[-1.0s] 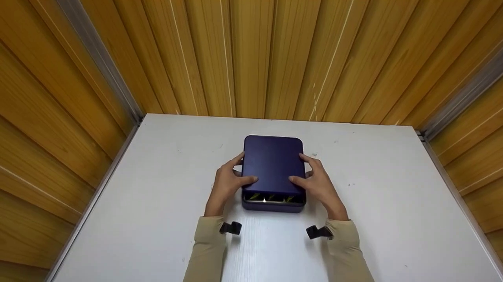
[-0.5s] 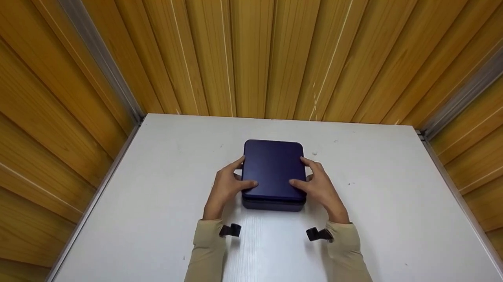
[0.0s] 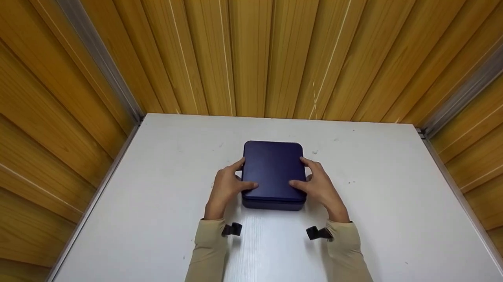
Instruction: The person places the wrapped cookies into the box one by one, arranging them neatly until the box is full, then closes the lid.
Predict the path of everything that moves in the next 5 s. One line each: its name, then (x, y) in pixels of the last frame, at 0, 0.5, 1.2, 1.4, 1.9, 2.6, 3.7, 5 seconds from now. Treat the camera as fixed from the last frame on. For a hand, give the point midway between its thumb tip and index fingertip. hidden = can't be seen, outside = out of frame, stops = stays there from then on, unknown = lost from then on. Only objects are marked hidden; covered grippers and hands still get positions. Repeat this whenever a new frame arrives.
left hand: (256, 172) (255, 174) (257, 177) (257, 178) (257, 170) (256, 168) (256, 157) (256, 156)
right hand: (301, 172) (300, 173) (301, 176) (301, 177) (300, 173) (302, 177) (299, 158) (299, 158)

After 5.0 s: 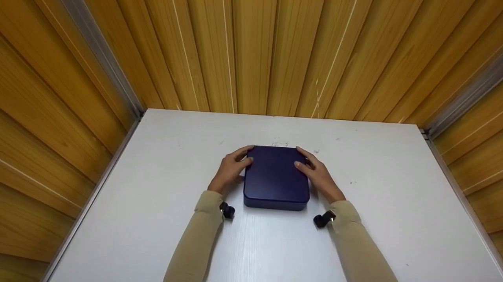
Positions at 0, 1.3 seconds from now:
left hand: (257, 154) (254, 183)
right hand: (300, 157) (305, 180)

